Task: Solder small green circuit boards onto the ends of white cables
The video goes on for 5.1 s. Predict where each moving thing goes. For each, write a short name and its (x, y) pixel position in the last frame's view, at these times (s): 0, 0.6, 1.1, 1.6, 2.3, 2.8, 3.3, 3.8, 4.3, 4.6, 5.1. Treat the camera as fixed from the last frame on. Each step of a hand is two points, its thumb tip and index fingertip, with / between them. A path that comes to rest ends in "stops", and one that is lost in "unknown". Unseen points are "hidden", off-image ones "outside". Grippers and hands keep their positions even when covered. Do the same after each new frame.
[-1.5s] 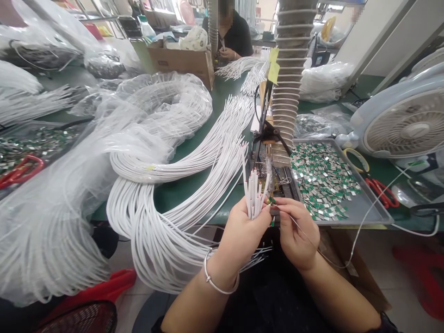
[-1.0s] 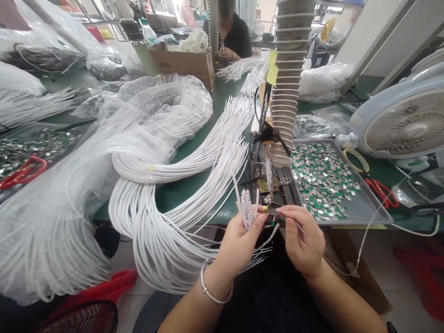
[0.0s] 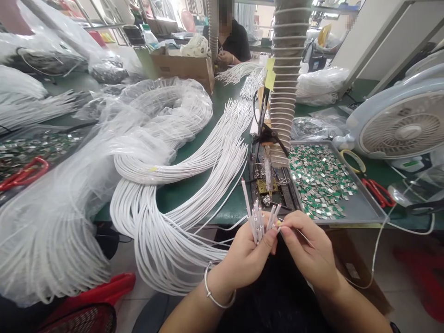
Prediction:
bundle of white cables: (258, 225) (244, 205) (250, 202) (250, 201) (253, 203) (252, 200) (254, 199) (254, 198) (254, 200) (255, 203) (256, 205)
solder wire: (355, 284) (390, 262) (360, 280) (337, 279) (340, 271) (343, 265) (338, 262) (336, 261) (338, 263) (343, 269) (338, 265)
small green circuit board: hidden (311, 188) (297, 194) (272, 207) (272, 206) (271, 203) (273, 202) (274, 201) (273, 202) (274, 207) (272, 212)
left hand: (277, 229)/(281, 233) (266, 210)/(260, 212) (269, 209)/(263, 211) (268, 207)/(267, 210) (268, 210)/(268, 209) (268, 206)/(268, 206) (268, 205)/(269, 205) (269, 205)/(269, 204) (269, 206)/(269, 205) (272, 212)/(270, 211) (272, 212)/(274, 219)
right hand: (285, 229)/(281, 234) (315, 190)/(311, 192) (304, 198)/(298, 197) (282, 209)/(276, 210) (281, 209)/(274, 207) (287, 216)/(282, 209) (281, 211)/(275, 207) (282, 211)/(275, 207) (283, 215)/(276, 209) (286, 212)/(277, 206) (283, 214)/(275, 210)

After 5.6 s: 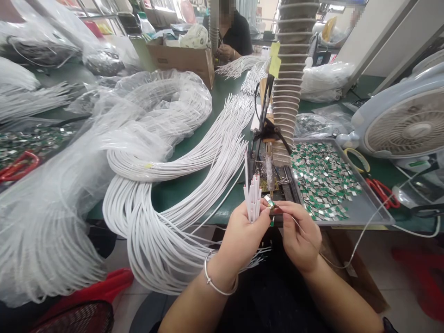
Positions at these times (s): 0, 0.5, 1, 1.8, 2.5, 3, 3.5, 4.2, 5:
bundle of white cables: (253, 200) (254, 197) (253, 197) (253, 212) (247, 218) (247, 209) (248, 204) (253, 204) (252, 201)
solder wire: (343, 267) (342, 261) (342, 262) (348, 272) (394, 269) (371, 262) (355, 291) (344, 289) (357, 290)
small green circuit board: (270, 202) (270, 197) (270, 197) (272, 216) hidden hidden hidden hidden hidden
small green circuit board: hidden hidden hidden hidden hidden (308, 180) (294, 207) (272, 208) (271, 205)
left hand: (270, 208)/(268, 217) (271, 204)/(268, 209) (271, 205)/(268, 208) (269, 216)/(270, 225) (260, 219)/(261, 226) (263, 217)/(261, 218) (267, 211)/(261, 214) (269, 210)/(267, 210) (269, 208)/(267, 207)
right hand: (286, 216)/(278, 211) (282, 212)/(276, 208) (282, 211)/(275, 207) (292, 220)/(284, 217) (317, 195)/(308, 192) (312, 184)/(305, 183) (298, 207)/(295, 211) (280, 213)/(276, 211) (292, 223)/(290, 208)

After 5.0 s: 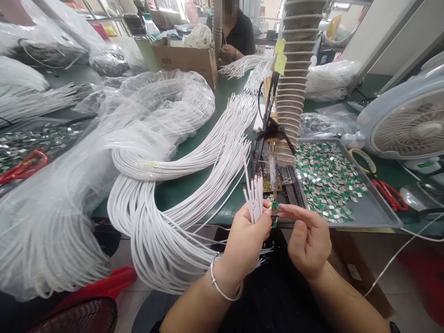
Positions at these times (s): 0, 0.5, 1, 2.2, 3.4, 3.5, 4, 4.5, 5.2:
bundle of white cables: (255, 201) (256, 198) (256, 197) (256, 204) (257, 198) (258, 198) (256, 197) (256, 201) (237, 212)
solder wire: (365, 295) (358, 281) (358, 282) (361, 292) (349, 271) (350, 271) (350, 272) (350, 273) (358, 289)
small green circuit board: (275, 205) (276, 203) (278, 202) (276, 210) (275, 200) (275, 199) (275, 198) (274, 203) (268, 219)
left hand: (272, 208)/(270, 207) (274, 206)/(271, 205) (273, 204)/(272, 202) (273, 213)/(269, 215) (273, 206)/(272, 206) (274, 205)/(272, 205) (273, 204)/(271, 205) (271, 208)/(272, 210) (253, 215)/(259, 222)
right hand: (296, 224)/(294, 209) (289, 217)/(281, 212) (287, 215)/(281, 209) (289, 219)/(278, 209) (284, 212)/(279, 209) (284, 211)/(279, 208) (284, 211)/(278, 208) (286, 218)/(279, 212) (288, 231)/(278, 222)

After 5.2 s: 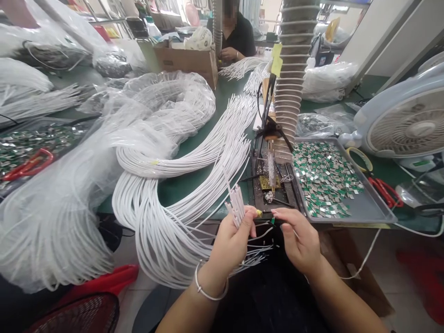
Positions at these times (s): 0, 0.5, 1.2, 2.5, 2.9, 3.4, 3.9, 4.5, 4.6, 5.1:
bundle of white cables: (237, 207) (235, 199) (252, 214) (252, 204) (254, 203) (256, 204) (253, 200) (254, 198) (254, 198) (254, 195)
solder wire: (350, 277) (347, 299) (348, 296) (382, 271) (359, 275) (351, 274) (349, 272) (348, 272) (347, 271) (345, 266)
small green circuit board: hidden hidden hidden (313, 187) (282, 203) (276, 205) (272, 204) (273, 202) (274, 202) (274, 198)
left hand: (252, 210)/(258, 218) (251, 198)/(256, 207) (269, 219)/(266, 220) (268, 207)/(267, 214) (269, 208)/(270, 207) (273, 210)/(274, 211) (268, 206)/(268, 206) (273, 205)/(268, 205) (273, 205)/(269, 204) (273, 202)/(270, 200)
right hand: (286, 225)/(276, 217) (268, 237)/(261, 239) (269, 227)/(264, 230) (314, 191)/(309, 187) (286, 204)/(285, 205) (282, 205)/(281, 209) (288, 215)/(281, 201) (285, 221)/(276, 215) (287, 219)/(278, 214) (285, 213)/(277, 207)

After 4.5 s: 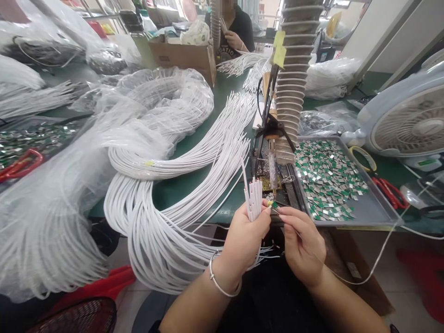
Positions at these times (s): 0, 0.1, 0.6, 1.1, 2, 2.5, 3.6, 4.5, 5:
bundle of white cables: (254, 201) (255, 201) (255, 197) (255, 195) (255, 196) (253, 202) (255, 195) (254, 195) (255, 213)
solder wire: (357, 283) (355, 282) (353, 277) (354, 278) (354, 280) (356, 283) (349, 265) (348, 265) (362, 282)
left hand: (274, 208)/(269, 207) (275, 209)/(270, 207) (274, 205)/(271, 203) (278, 204)/(271, 201) (275, 204)/(272, 202) (272, 209)/(270, 213) (271, 204)/(270, 209) (273, 203)/(271, 208) (271, 217)/(273, 219)
right hand: (287, 226)/(278, 220) (289, 223)/(280, 218) (287, 217)/(278, 211) (287, 217)/(280, 210) (288, 219)/(280, 211) (291, 217)/(282, 208) (286, 217)/(278, 211) (286, 216)/(278, 210) (296, 229)/(285, 220)

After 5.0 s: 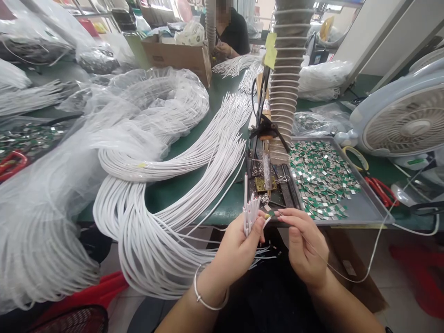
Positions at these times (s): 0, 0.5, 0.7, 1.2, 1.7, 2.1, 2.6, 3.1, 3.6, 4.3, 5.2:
bundle of white cables: (250, 215) (247, 209) (246, 207) (239, 213) (243, 207) (247, 207) (251, 205) (250, 208) (247, 203) (247, 202) (248, 198)
solder wire: (355, 280) (398, 273) (393, 267) (387, 279) (389, 285) (364, 289) (357, 283) (352, 283) (354, 302) (353, 287) (353, 288)
small green circuit board: hidden hidden hidden (311, 191) (301, 206) (285, 210) (274, 211) (272, 213) (271, 209) (271, 206) (272, 202)
left hand: (266, 218)/(268, 219) (261, 225)/(257, 223) (256, 227)/(257, 217) (262, 226)/(248, 226) (265, 216)/(257, 214) (269, 213)/(267, 220) (269, 213)/(269, 214) (270, 217)/(267, 218) (266, 212)/(263, 216) (268, 210)/(262, 219) (270, 207)/(263, 214)
right hand: (291, 229)/(280, 221) (313, 199)/(307, 198) (307, 199)/(303, 201) (317, 196)/(308, 193) (305, 209)/(302, 204) (289, 214)/(288, 213) (280, 214)/(278, 216) (278, 216)/(275, 219) (294, 224)/(288, 207) (285, 222)/(275, 216) (283, 217)/(274, 211)

